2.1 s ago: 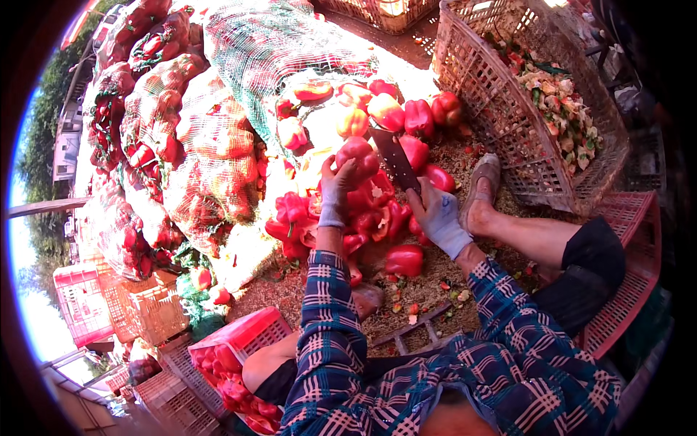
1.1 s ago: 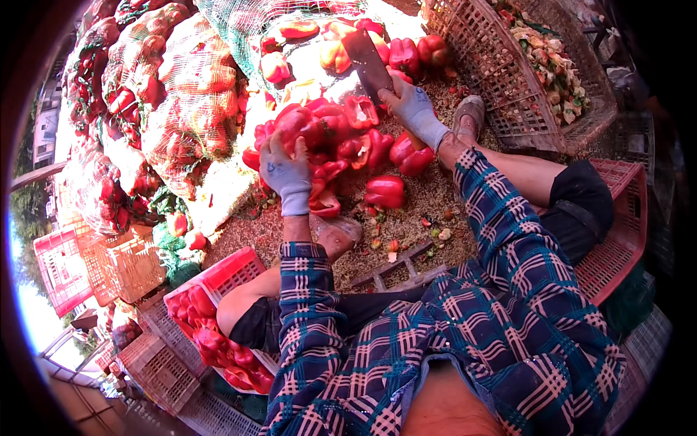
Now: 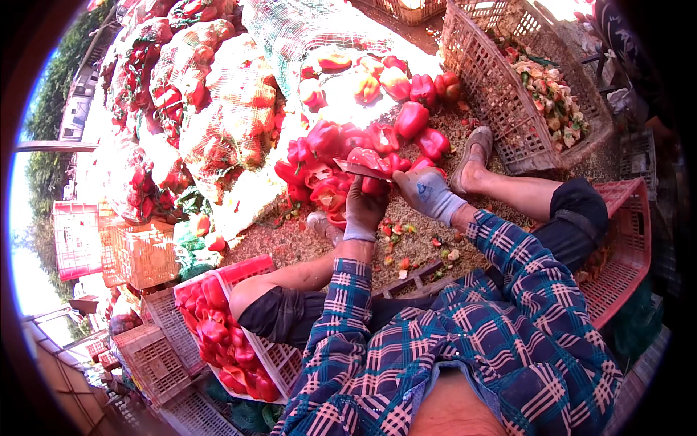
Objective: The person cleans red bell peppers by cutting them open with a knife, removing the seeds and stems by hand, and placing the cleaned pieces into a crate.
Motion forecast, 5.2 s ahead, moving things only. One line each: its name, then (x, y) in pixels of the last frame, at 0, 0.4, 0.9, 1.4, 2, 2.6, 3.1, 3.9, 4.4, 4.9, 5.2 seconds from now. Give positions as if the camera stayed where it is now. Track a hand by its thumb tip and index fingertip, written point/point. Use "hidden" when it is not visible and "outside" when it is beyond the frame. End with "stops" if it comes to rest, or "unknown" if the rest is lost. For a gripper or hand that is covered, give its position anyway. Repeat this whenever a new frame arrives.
cleaver with orange handle: (365, 170) (346, 140) (428, 122) (409, 134) (392, 144) (461, 111) (447, 123) (455, 110) (440, 121) (374, 164) (392, 148)
red bell pepper: (368, 169) (329, 169) hidden hidden hidden hidden hidden hidden hidden hidden hidden
red bell pepper: hidden hidden (394, 169) (386, 165) (324, 166) hidden hidden hidden hidden hidden hidden
red bell pepper: (427, 171) (427, 171) (427, 171) (427, 171) (427, 171) (427, 171) (427, 171) (437, 178) (407, 176) (371, 162) (353, 172)
left hand: (357, 175)/(370, 166) (321, 166)/(321, 162) (395, 173)/(392, 160) (382, 164)/(374, 159) (323, 167)/(310, 154) (367, 159)/(368, 134) (341, 137)/(337, 135) (440, 198)/(436, 170) (403, 175)/(392, 166) (354, 165)/(363, 159) (351, 169)/(339, 157)
right hand: (398, 187)/(398, 180) (369, 155)/(369, 141) (433, 147)/(434, 145) (424, 160)/(428, 150) (405, 168)/(409, 160) (458, 132)/(458, 138) (446, 145)/(444, 146) (454, 129)/(453, 134) (447, 145)/(451, 139) (398, 185)/(400, 178) (409, 168)/(407, 160)

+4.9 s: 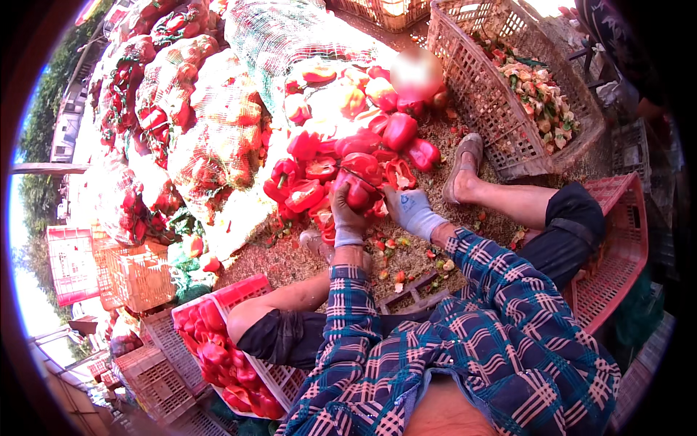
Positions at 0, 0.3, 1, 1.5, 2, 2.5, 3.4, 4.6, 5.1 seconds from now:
cleaver with orange handle: (363, 181) (380, 163) (443, 140) (391, 148) (369, 161) (451, 128) (441, 135) (437, 141) (437, 148)
red bell pepper: (359, 181) (342, 192) hidden hidden hidden hidden hidden hidden hidden
red bell pepper: (399, 131) (399, 131) (394, 140) (374, 150) (335, 178) (323, 155) (323, 155) hidden hidden
red bell pepper: (423, 155) (423, 155) (423, 155) (423, 155) (423, 155) (423, 155) (407, 156) hidden hidden
red bell pepper: (409, 106) (409, 106) (409, 106) (409, 106) (409, 106) (409, 106) (409, 106) (408, 97) (412, 122)
left hand: (343, 184)/(351, 176) (340, 188)/(327, 175) (403, 139)/(386, 123) (362, 145)/(360, 140) (329, 176)/(322, 164) (398, 159)/(409, 137) (401, 152)/(403, 152) (415, 106)/(400, 92) (415, 127)/(399, 121)
right hand: (388, 200)/(390, 194) (397, 182)/(396, 174) (440, 163)/(439, 173) (407, 174)/(410, 162) (374, 180)/(374, 182) (447, 149)/(447, 154) (444, 160)/(452, 150) (437, 166)/(443, 168) (437, 172)/(442, 173)

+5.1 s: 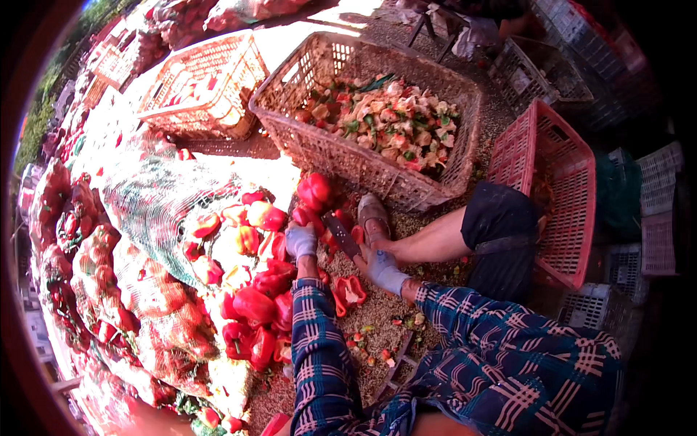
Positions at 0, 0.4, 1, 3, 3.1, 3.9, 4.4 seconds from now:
cleaver with orange handle: (341, 234) (328, 232) (305, 283) (567, 147) (592, 152) (539, 221) (563, 198)
red bell pepper: (306, 220) (301, 246) (291, 288) hidden hidden hidden hidden
orange-red bell pepper: (246, 240) (246, 240) (246, 240) (496, 224) (520, 215) (552, 204) (549, 212)
left hand: (311, 223)/(295, 226) (295, 249)/(296, 247) (288, 298)/(289, 293) (495, 240)/(484, 185) (515, 224)/(520, 188) (543, 210)/(555, 209) (553, 217)/(548, 190)
right hand: (355, 257)/(360, 251) (352, 259)/(355, 249) (335, 301)/(332, 292) (558, 223)/(567, 185) (578, 215)/(587, 181) (557, 255)/(570, 235) (564, 231)/(561, 227)

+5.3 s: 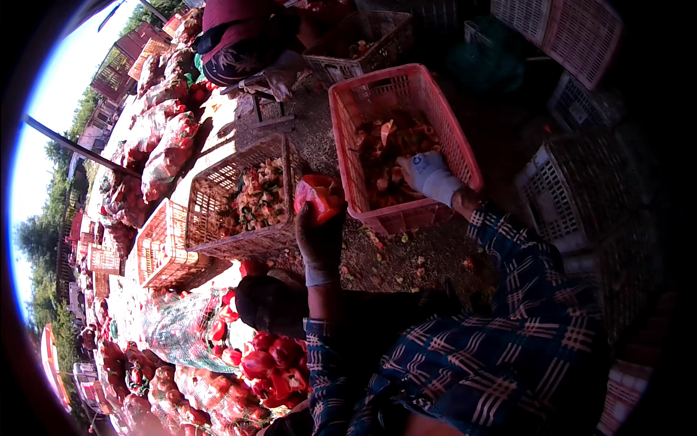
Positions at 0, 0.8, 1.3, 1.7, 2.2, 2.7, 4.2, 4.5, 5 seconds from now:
cleaver with orange handle: (390, 174) (413, 176) (413, 176) (413, 176) hidden hidden hidden hidden hidden
orange-red bell pepper: (319, 198) (316, 201) (323, 200) (321, 203) (237, 292) (242, 344) (258, 350) (256, 374) (265, 376)
pale pepper seed core: hidden hidden hidden hidden hidden hidden (255, 341) (262, 365) (275, 365)
left hand: (303, 205)/(323, 186) (298, 208)/(317, 200) (304, 201)/(328, 196) (304, 212)/(324, 194) (224, 313)/(231, 281) (240, 365)/(235, 340) (256, 364)/(254, 351) (256, 373)/(247, 375) (263, 373)/(253, 379)
right hand: (406, 171)/(400, 161) (414, 128)/(417, 123) (409, 136)/(413, 136) (386, 82)/(385, 81) (257, 173)/(252, 157) (319, 196)/(303, 166) (248, 326)/(253, 325) (263, 362)/(250, 353) (284, 368)/(268, 360)

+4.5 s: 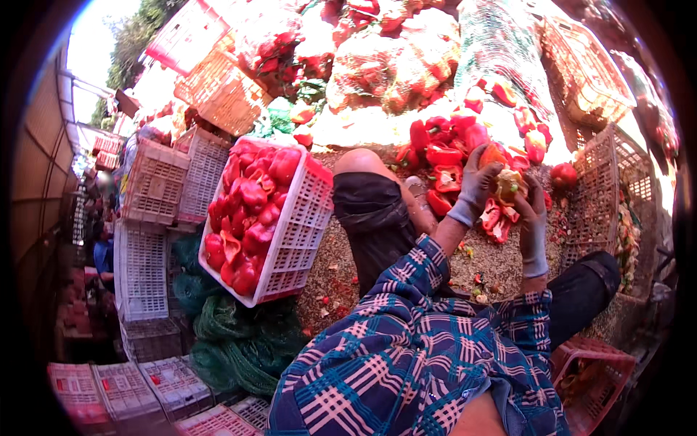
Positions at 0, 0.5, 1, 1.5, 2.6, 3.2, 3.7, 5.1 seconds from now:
orange-red bell pepper: (495, 163) (481, 165) (487, 171) (477, 159) hidden hidden hidden hidden
pale pepper seed core: (510, 184) (493, 186) (514, 196) (532, 190) (570, 182) (536, 177) (561, 194) hidden
red bell pepper with green patch: (563, 177) (563, 177) (563, 177) (563, 177) (563, 177) (563, 177) (563, 177) (540, 175)
left hand: (498, 166)/(491, 144) (490, 168)/(479, 146) (491, 173)/(480, 154) (478, 161)/(477, 145) (529, 184)/(535, 159) (527, 193)/(529, 191) (513, 242)/(515, 239) (496, 182)/(479, 154)
right hand: (519, 195)/(525, 173) (487, 196)/(500, 180) (509, 188)/(509, 188) (540, 192)/(527, 182) (573, 185)/(559, 174) (537, 182)/(541, 162) (561, 194)/(559, 189) (540, 192)/(550, 146)

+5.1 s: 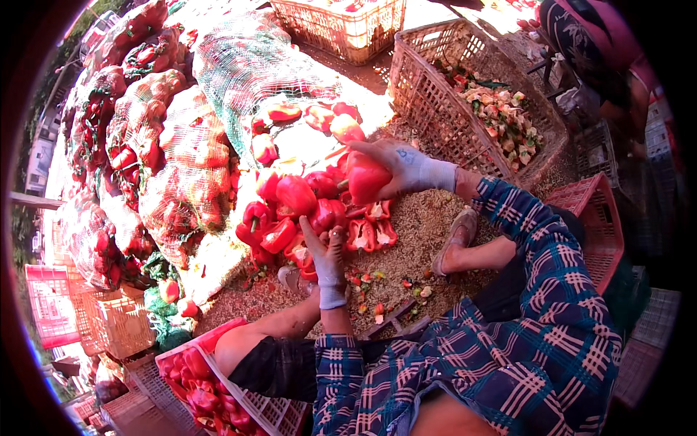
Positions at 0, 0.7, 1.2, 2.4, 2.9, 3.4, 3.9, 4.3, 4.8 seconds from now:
cleaver with orange handle: hidden (559, 286) (536, 272) (598, 270) (635, 239) (500, 123) (355, 252) (393, 196) (402, 201)
red bell pepper with green patch: (368, 175) (486, 233) (560, 245) (592, 269) (601, 265) (415, 208) (319, 251) (339, 231) hidden
left hand: (335, 227)/(300, 215) (456, 243)/(465, 212) (548, 266)/(523, 198) (581, 250)/(581, 246) (588, 269)/(588, 205) (402, 218)/(348, 164) (324, 248)/(292, 230) (349, 235)/(325, 216) (270, 140)/(259, 145)
right hand: (381, 192)/(353, 142) (570, 266)/(579, 252) (533, 295)/(537, 287) (580, 293)/(587, 284) (602, 262)/(611, 245) (472, 193)/(474, 171) (373, 258)/(373, 247) (400, 224)/(397, 226) (407, 228)/(406, 228)

